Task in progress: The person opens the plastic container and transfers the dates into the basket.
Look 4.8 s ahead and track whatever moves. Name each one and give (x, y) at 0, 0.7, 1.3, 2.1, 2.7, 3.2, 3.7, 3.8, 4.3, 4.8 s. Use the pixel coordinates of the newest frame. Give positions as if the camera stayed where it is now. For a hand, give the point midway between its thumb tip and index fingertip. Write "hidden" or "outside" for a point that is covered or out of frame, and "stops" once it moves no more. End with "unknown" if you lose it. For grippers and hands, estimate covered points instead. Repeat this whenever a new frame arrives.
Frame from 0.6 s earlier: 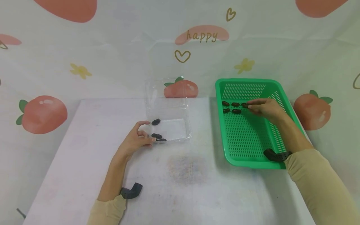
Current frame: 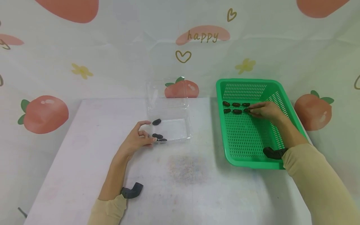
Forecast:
right hand: (250, 108) (251, 107) (244, 93) (211, 91) (188, 99) (171, 105) (158, 111) (157, 113) (154, 123) (155, 132)

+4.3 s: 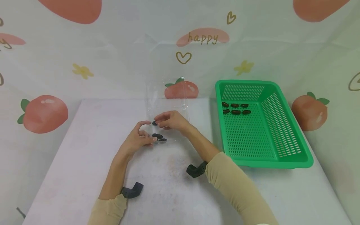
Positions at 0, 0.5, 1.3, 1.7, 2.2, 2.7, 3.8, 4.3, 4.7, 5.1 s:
dark brown date: (157, 136) (157, 136) (156, 135) (157, 130) (156, 124) (160, 117) (206, 100) (222, 101) (228, 105) (232, 111)
right hand: (154, 123) (155, 132) (155, 135) (156, 129) (155, 123) (161, 116) (208, 98) (223, 99) (231, 103) (236, 109)

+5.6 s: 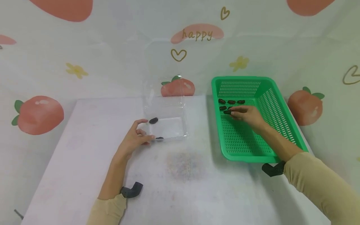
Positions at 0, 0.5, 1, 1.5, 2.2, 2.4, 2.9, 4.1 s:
right hand: (231, 111) (231, 114) (231, 114) (232, 109) (226, 108) (219, 107) (200, 108) (157, 125)

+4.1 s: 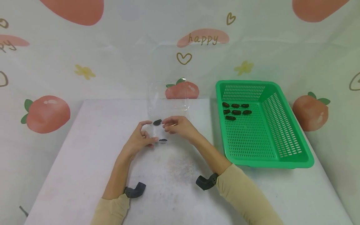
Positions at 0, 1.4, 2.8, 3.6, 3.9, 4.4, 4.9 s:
dark brown date: (163, 140) (162, 138) (185, 116) (221, 112) (233, 113) (240, 114) (243, 116)
right hand: (162, 126) (158, 136) (183, 115) (222, 111) (233, 112) (241, 114) (245, 116)

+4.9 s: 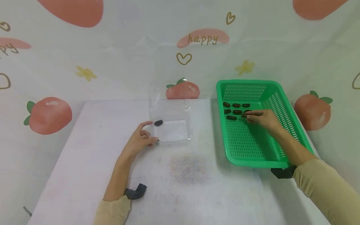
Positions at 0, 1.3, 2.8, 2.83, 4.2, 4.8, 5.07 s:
right hand: (246, 116) (251, 112) (216, 110) (215, 110) (162, 113) (160, 118) (160, 121)

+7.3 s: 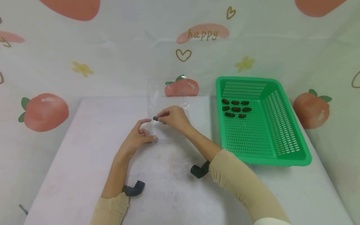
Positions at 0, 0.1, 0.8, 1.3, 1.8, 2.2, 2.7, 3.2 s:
dark brown date: (157, 118) (158, 116) (194, 106) (219, 108) (230, 112) (230, 117) stops
right hand: (156, 119) (157, 116) (196, 106) (222, 107) (233, 112) (232, 117) (232, 120) (235, 117)

